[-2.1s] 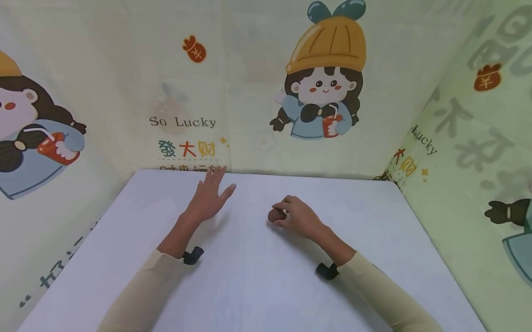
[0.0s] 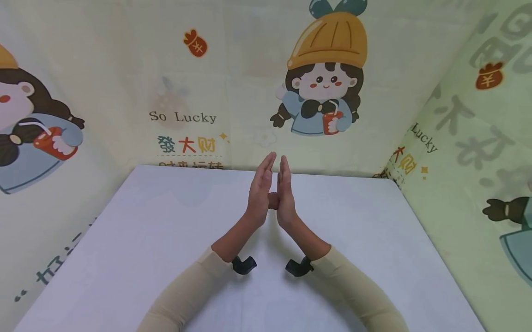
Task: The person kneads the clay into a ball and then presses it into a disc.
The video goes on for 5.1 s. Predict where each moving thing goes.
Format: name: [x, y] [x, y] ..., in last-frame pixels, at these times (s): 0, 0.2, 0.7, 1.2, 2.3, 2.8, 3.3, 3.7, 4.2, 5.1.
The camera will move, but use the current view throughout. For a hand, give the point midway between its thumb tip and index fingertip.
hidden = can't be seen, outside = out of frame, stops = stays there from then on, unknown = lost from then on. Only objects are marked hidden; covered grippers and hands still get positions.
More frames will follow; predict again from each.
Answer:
brown clay lump: [274, 200] [271, 202] [270, 203] [282, 205] [275, 203] [287, 200] [286, 200] [276, 200] [269, 196] [281, 196]
left hand: [271, 162] [265, 158] [265, 160] [282, 174] [267, 159] [282, 167] [278, 169] [265, 158] [253, 149] [274, 163]
right hand: [286, 165] [281, 169] [281, 171] [299, 162] [285, 176] [306, 155] [302, 153] [286, 161] [279, 168] [297, 155]

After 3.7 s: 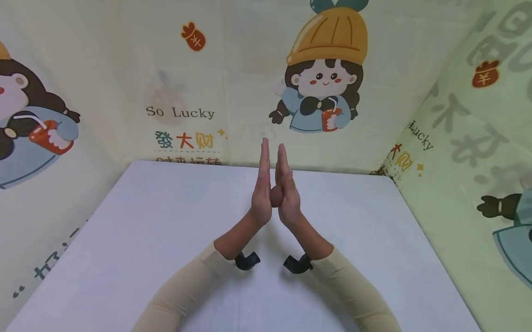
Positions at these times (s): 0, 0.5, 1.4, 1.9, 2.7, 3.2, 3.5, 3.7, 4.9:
brown clay lump: [276, 196] [269, 193] [281, 193] [285, 191] [290, 192] [288, 191] [284, 189] [278, 188] [269, 187]
left hand: [265, 155] [253, 146] [274, 160] [279, 164] [285, 169] [280, 164] [274, 155] [268, 147] [251, 138]
right hand: [286, 158] [279, 165] [298, 152] [308, 143] [311, 137] [306, 140] [299, 146] [290, 151] [279, 162]

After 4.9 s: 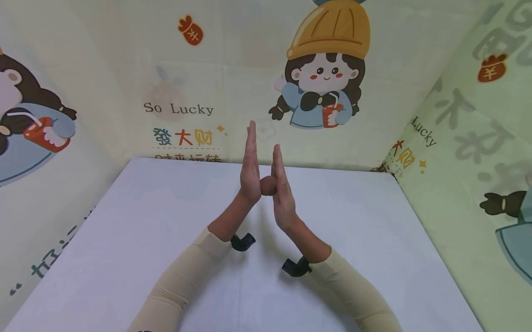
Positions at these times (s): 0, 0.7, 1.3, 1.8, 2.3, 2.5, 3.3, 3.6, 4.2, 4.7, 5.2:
brown clay lump: [269, 185] [271, 184] [279, 186] [285, 185] [286, 184] [284, 184] [274, 184] [270, 184] [266, 184] [269, 186] [274, 188]
left hand: [250, 136] [260, 143] [272, 156] [277, 160] [276, 158] [274, 154] [262, 143] [256, 139] [250, 138] [261, 144] [270, 150]
right hand: [279, 160] [287, 148] [295, 143] [306, 136] [306, 138] [301, 142] [285, 153] [281, 156] [277, 161] [279, 162] [283, 157]

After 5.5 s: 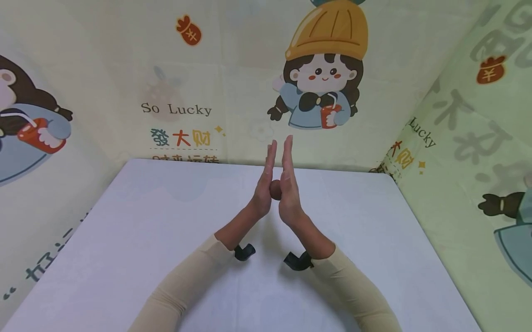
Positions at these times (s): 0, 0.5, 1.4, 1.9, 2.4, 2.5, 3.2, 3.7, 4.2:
left hand: [271, 154] [272, 159] [279, 167] [267, 159] [257, 152] [255, 151] [253, 148] [261, 152] [266, 158]
right hand: [287, 154] [295, 144] [305, 139] [289, 149] [280, 154] [278, 156] [276, 161] [278, 160] [283, 154]

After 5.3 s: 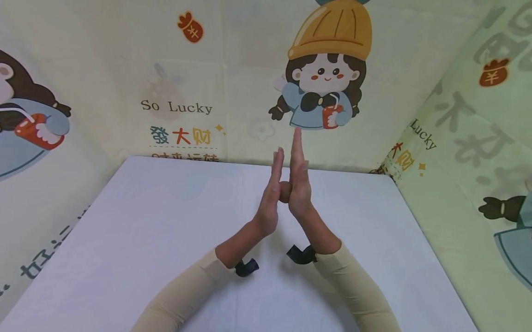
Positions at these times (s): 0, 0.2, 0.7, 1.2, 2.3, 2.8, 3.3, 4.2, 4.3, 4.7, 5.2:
brown clay lump: [285, 192] [285, 191] [284, 190] [278, 189] [264, 188] [260, 187] [263, 188] [276, 192] [278, 191] [282, 193] [284, 192]
left hand: [278, 167] [280, 168] [278, 167] [269, 159] [248, 145] [246, 143] [253, 146] [268, 163] [270, 164] [276, 168] [278, 172]
right hand: [302, 143] [303, 141] [299, 143] [289, 148] [273, 162] [269, 164] [272, 163] [289, 149] [291, 148] [297, 143] unknown

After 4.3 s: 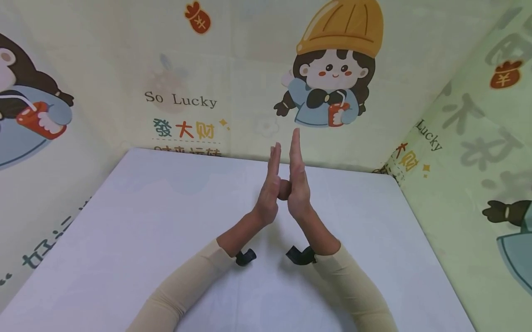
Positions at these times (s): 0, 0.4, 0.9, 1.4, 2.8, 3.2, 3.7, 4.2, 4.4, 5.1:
brown clay lump: [284, 189] [288, 191] [291, 191] [287, 189] [270, 187] [271, 186] [279, 185] [284, 186] [285, 185] [289, 184]
left hand: [277, 161] [283, 166] [285, 170] [280, 165] [257, 143] [259, 139] [269, 145] [277, 153] [279, 154] [284, 162]

